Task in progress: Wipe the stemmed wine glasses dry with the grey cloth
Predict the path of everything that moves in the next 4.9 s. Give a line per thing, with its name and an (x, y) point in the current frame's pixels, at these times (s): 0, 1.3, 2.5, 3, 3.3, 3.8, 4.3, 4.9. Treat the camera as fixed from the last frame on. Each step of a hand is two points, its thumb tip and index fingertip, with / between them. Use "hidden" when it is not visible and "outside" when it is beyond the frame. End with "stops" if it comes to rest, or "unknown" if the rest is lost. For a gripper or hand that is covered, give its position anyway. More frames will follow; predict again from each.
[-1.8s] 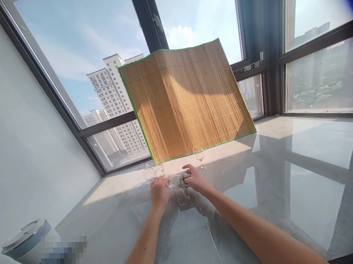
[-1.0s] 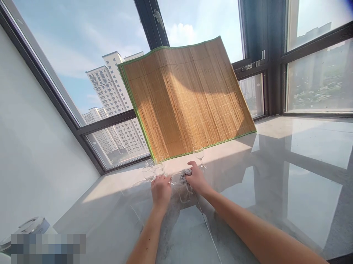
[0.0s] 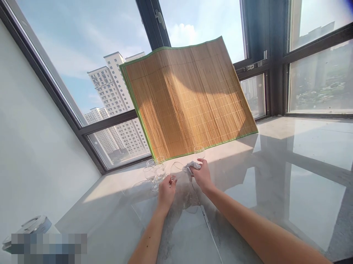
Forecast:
grey cloth: (192, 168) (179, 185) (194, 168) (198, 169) (199, 169) (200, 169) (202, 169) (185, 175)
clear stemmed wine glass: (176, 173) (175, 172) (196, 161) (201, 160) (202, 160) stops
clear stemmed wine glass: (160, 172) (160, 172) (160, 172) (160, 172) (160, 173) (164, 174) (163, 174) (170, 174)
left hand: (175, 179)/(177, 179) (183, 186)/(185, 179) (159, 178)/(152, 173) (164, 179)/(157, 175) (168, 180)/(161, 175) (172, 180)/(170, 177) (173, 182)/(172, 179) (175, 180)/(175, 183)
right hand: (189, 167)/(196, 160) (180, 183)/(179, 167) (193, 167)/(203, 156) (198, 168)/(209, 156) (199, 171)/(210, 156) (199, 167)/(210, 155) (200, 167)/(212, 158) (186, 175)/(189, 161)

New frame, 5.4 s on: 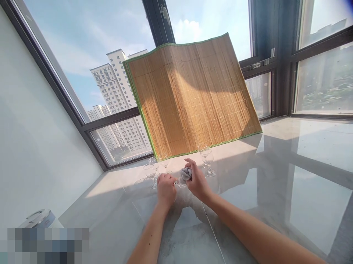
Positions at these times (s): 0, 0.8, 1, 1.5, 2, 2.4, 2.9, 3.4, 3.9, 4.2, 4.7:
grey cloth: (186, 175) (193, 168) (191, 170) (186, 176) (186, 175) (187, 175) (188, 173) (184, 171) (186, 177) (185, 176) (191, 165)
clear stemmed wine glass: (179, 177) (183, 175) (181, 176) (179, 177) (179, 176) (180, 177) (181, 176) (178, 176) (181, 179) (179, 178) (168, 170)
left hand: (172, 184)/(180, 183) (172, 179)/(176, 175) (170, 180)/(174, 175) (167, 178)/(172, 174) (165, 176)/(171, 174) (166, 178)/(173, 175) (169, 180)/(174, 176) (168, 181)/(170, 175) (170, 184)/(175, 182) (170, 183)/(175, 182) (168, 177)/(169, 180)
right hand: (190, 178)/(184, 161) (193, 171)/(196, 159) (190, 172)/(192, 162) (188, 173)/(189, 166) (187, 175)/(190, 162) (188, 177)/(189, 164) (189, 175)/(188, 163) (186, 175)/(182, 163) (187, 180)/(184, 169) (185, 178)/(184, 168) (192, 167)/(194, 160)

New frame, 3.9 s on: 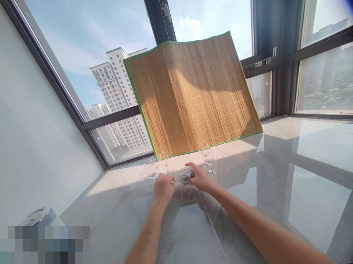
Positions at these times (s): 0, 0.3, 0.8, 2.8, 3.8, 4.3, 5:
grey cloth: (187, 176) (186, 175) (192, 164) (173, 190) (177, 191) (189, 177) (192, 175)
clear stemmed wine glass: (181, 177) (180, 177) (169, 169) (187, 171) (192, 171) (204, 167) (210, 165)
left hand: (171, 182)/(175, 181) (171, 182)/(175, 180) (169, 175)/(170, 179) (161, 173)/(164, 180) unknown
right hand: (188, 179)/(184, 168) (186, 177)/(185, 166) (193, 166)/(195, 159) (180, 193)/(170, 183) (183, 193)/(175, 183) (193, 180)/(190, 168) (195, 176)/(192, 169)

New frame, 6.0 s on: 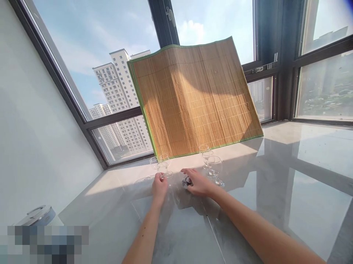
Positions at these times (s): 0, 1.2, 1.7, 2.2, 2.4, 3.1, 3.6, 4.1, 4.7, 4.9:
grey cloth: (188, 183) (183, 175) (189, 171) (187, 175) (185, 176) (188, 174) (190, 176) (183, 178) (185, 180) (184, 181)
clear stemmed wine glass: (162, 170) (178, 179) (183, 179) (178, 173) (180, 174) (181, 178) (183, 180) (179, 179) stops
left hand: (165, 177)/(164, 175) (175, 184)/(178, 185) (174, 184)/(178, 182) (174, 180)/(176, 181) (175, 180)/(175, 186) (171, 183)/(177, 180) (172, 184)/(178, 182) (169, 183)/(174, 181) stops
right hand: (190, 186)/(182, 173) (189, 180)/(180, 164) (193, 175)/(189, 162) (188, 179)/(185, 165) (188, 179)/(183, 164) (189, 176)/(184, 167) (192, 175)/(188, 163) (187, 176)/(182, 169) (190, 176)/(184, 169) (190, 176)/(184, 169)

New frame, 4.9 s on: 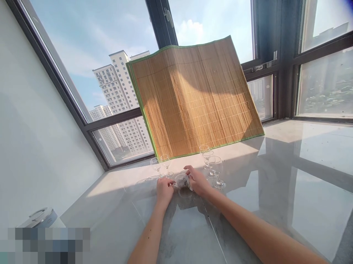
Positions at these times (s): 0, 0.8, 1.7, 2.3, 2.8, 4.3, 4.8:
grey cloth: (185, 182) (183, 181) (180, 181) (180, 183) (182, 180) (176, 189) (177, 192)
clear stemmed wine glass: (181, 181) (180, 181) (160, 173) (163, 172) (166, 171) (181, 168) (182, 169)
left hand: (170, 185)/(177, 184) (170, 187)/(176, 184) (173, 174)/(176, 176) (173, 172)/(178, 179) (176, 173)/(179, 179) (174, 186)/(172, 176) (174, 185)/(174, 177)
right hand: (191, 177)/(185, 170) (191, 184)/(185, 173) (189, 186)/(181, 171) (183, 189)/(175, 174) (188, 181)/(182, 172) (186, 187)/(181, 175) (187, 190)/(181, 182)

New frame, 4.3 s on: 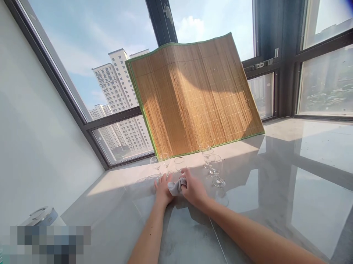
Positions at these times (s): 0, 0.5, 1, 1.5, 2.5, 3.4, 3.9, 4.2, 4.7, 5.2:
grey cloth: (176, 187) (177, 190) (186, 178) (187, 175) (183, 185) (181, 181) (176, 196) (177, 194) (182, 174) (188, 172)
clear stemmed wine glass: (180, 166) (182, 167) (193, 160) (194, 159) stops
clear stemmed wine glass: (165, 162) (165, 162) (165, 162) (165, 165) (166, 166) (166, 168) hidden hidden hidden (181, 178)
left hand: (173, 185)/(172, 175) (174, 183)/(174, 176) (174, 183)/(174, 177) (172, 182)/(173, 183) (173, 182)/(172, 180) (170, 181)/(170, 181) unknown
right hand: (186, 185)/(181, 174) (186, 188)/(181, 180) (194, 180)/(191, 173) (196, 177)/(192, 171) (185, 188)/(177, 178) (185, 185)/(175, 166) (181, 204)/(168, 191) (181, 200)/(173, 184) (188, 179)/(180, 163) (191, 177)/(185, 165)

